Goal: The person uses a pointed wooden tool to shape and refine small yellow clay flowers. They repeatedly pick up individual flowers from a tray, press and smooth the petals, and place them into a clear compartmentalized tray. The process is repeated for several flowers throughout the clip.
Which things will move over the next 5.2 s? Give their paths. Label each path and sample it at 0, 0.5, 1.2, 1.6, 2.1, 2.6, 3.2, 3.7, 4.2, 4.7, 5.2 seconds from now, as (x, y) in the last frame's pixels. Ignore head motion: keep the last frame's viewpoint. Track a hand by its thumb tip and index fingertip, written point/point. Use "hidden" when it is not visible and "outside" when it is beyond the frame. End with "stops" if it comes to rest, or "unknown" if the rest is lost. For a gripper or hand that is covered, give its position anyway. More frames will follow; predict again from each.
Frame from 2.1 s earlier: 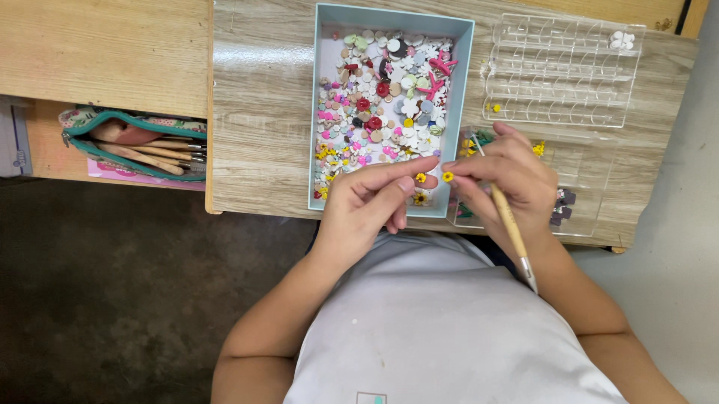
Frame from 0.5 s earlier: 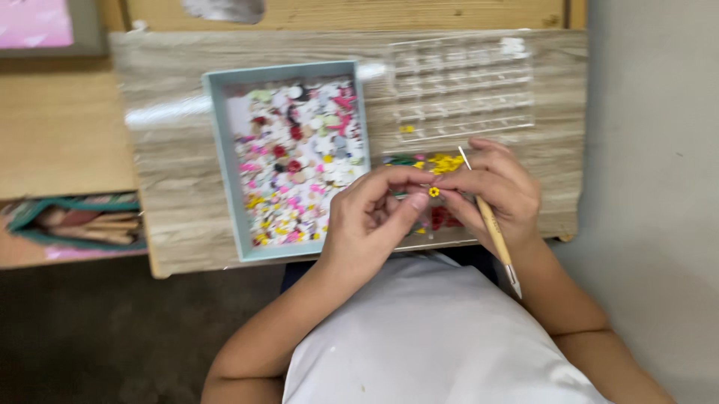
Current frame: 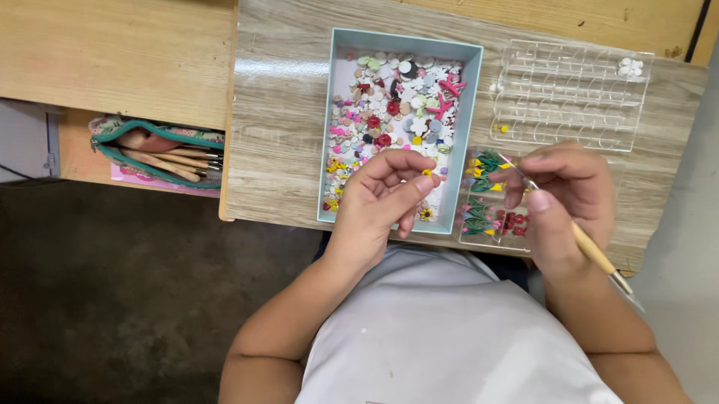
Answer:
wooden-handled sculpting tool: (584, 241) (574, 223) (579, 245) (578, 241) (533, 272) (568, 249) (567, 261) (563, 263) (560, 246) (573, 241) (590, 237)
small yellow clay flower: (427, 173) (434, 181) (455, 187) (457, 187) (458, 181) (459, 178) (461, 182) (462, 185) (458, 180) (460, 179) (454, 183)
left hand: (429, 181)/(430, 167) (429, 189)/(431, 172) (449, 194)/(450, 181) (453, 191)/(454, 180) (451, 185)/(453, 177) (456, 192)/(456, 171) (451, 185)/(469, 177) (452, 187)/(470, 179) (451, 182)/(464, 182) (453, 186)/(465, 170) (453, 192)/(448, 177)
right hand: (538, 193)/(536, 169) (483, 200)/(500, 200) (488, 206)/(504, 221) (487, 206)/(511, 214) (471, 217)/(479, 218) (494, 207)/(495, 223) (491, 219)/(513, 225) (492, 220)/(501, 224) (485, 204)/(509, 215) (500, 200)/(522, 199) (508, 208)/(541, 193)

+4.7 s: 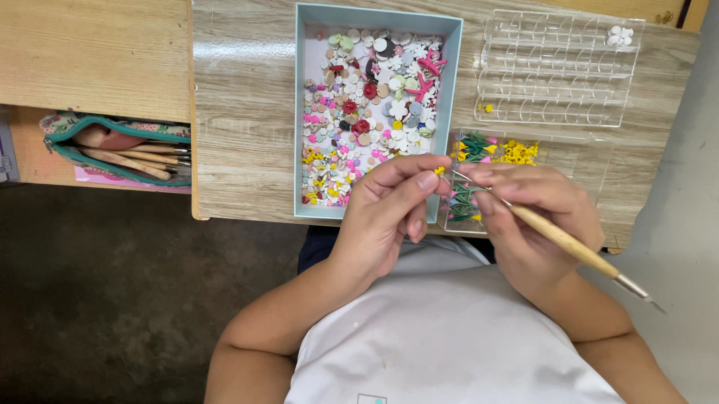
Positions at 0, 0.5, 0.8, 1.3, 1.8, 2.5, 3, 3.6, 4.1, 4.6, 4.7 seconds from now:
wooden-handled sculpting tool: (559, 237) (578, 235) (578, 232) (576, 265) (575, 261) (585, 236) (588, 222) (587, 218) (582, 230) stops
small yellow clay flower: (439, 171) (433, 176) (441, 179) (442, 183) stops
left hand: (432, 179)/(445, 160) (431, 186)/(426, 170) (438, 189)/(435, 176) (440, 195)/(432, 180) stops
right hand: (483, 193)/(505, 192) (490, 204)/(524, 188) (479, 204)/(525, 211) (485, 217)/(512, 233) (484, 213)/(507, 230) (495, 205)/(526, 215) (492, 202)/(527, 210) (490, 200)/(523, 208) stops

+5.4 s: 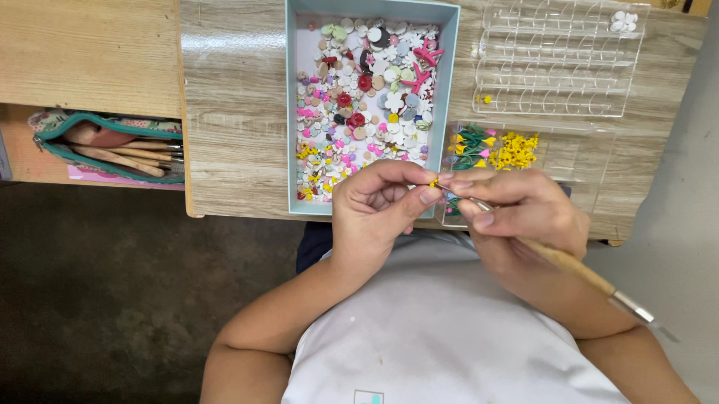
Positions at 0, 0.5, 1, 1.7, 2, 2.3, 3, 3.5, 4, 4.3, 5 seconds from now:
wooden-handled sculpting tool: (556, 256) (498, 286) (483, 289) (481, 286) (495, 288) (494, 285) (561, 261) (558, 260) (539, 272) (502, 283) (488, 281)
left hand: (433, 192)/(427, 181) (429, 192)/(420, 180) (429, 192)/(420, 180) (428, 190)/(419, 180) (430, 193)/(426, 178) (431, 190)/(425, 176) (438, 195)/(439, 179) (439, 195)/(444, 179) (435, 191)/(437, 180) (434, 189)/(432, 176) (431, 184)/(426, 171)
right hand: (471, 209)/(481, 229) (444, 243)/(449, 200) (436, 238)/(443, 198) (431, 239)/(443, 197) (438, 246)/(450, 201) (437, 240)/(448, 196) (481, 217)/(488, 231) (480, 214)/(492, 229) (458, 222)/(464, 222) (448, 237)/(451, 197) (440, 232)/(448, 192)

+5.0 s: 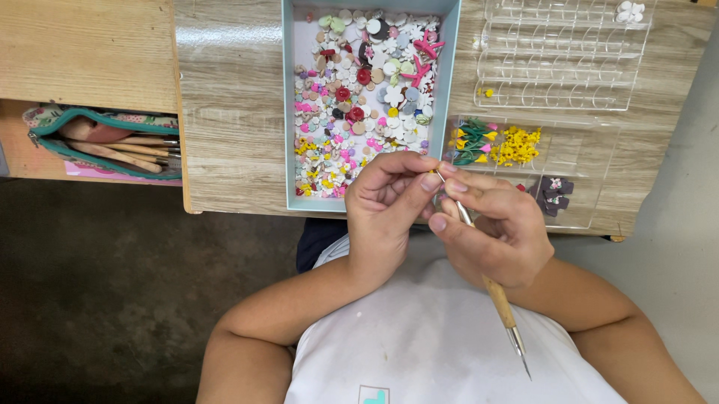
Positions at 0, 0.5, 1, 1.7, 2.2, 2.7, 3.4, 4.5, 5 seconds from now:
wooden-handled sculpting tool: (490, 278) (490, 278) (494, 277) (527, 240) (529, 215) (529, 214) (529, 224) (543, 214) (553, 209)
small yellow clay flower: (434, 171) (431, 171) (432, 172) (433, 171) (435, 176) (444, 180) hidden (459, 184) (472, 183)
left hand: (432, 179)/(427, 166) (430, 180)/(425, 167) (429, 182)/(424, 171) (431, 180)/(429, 165) (427, 184)/(432, 166) (433, 186)/(441, 168) (444, 193)/(448, 178) (450, 189)/(451, 175) (462, 186)/(465, 177)
right hand: (440, 228)/(449, 187) (440, 228)/(445, 186) (440, 229)/(446, 187) (481, 195)/(483, 183) (441, 181)/(448, 175) (450, 172)/(457, 180) (452, 177)/(461, 182) (458, 189)/(466, 185) (469, 179)/(470, 179)

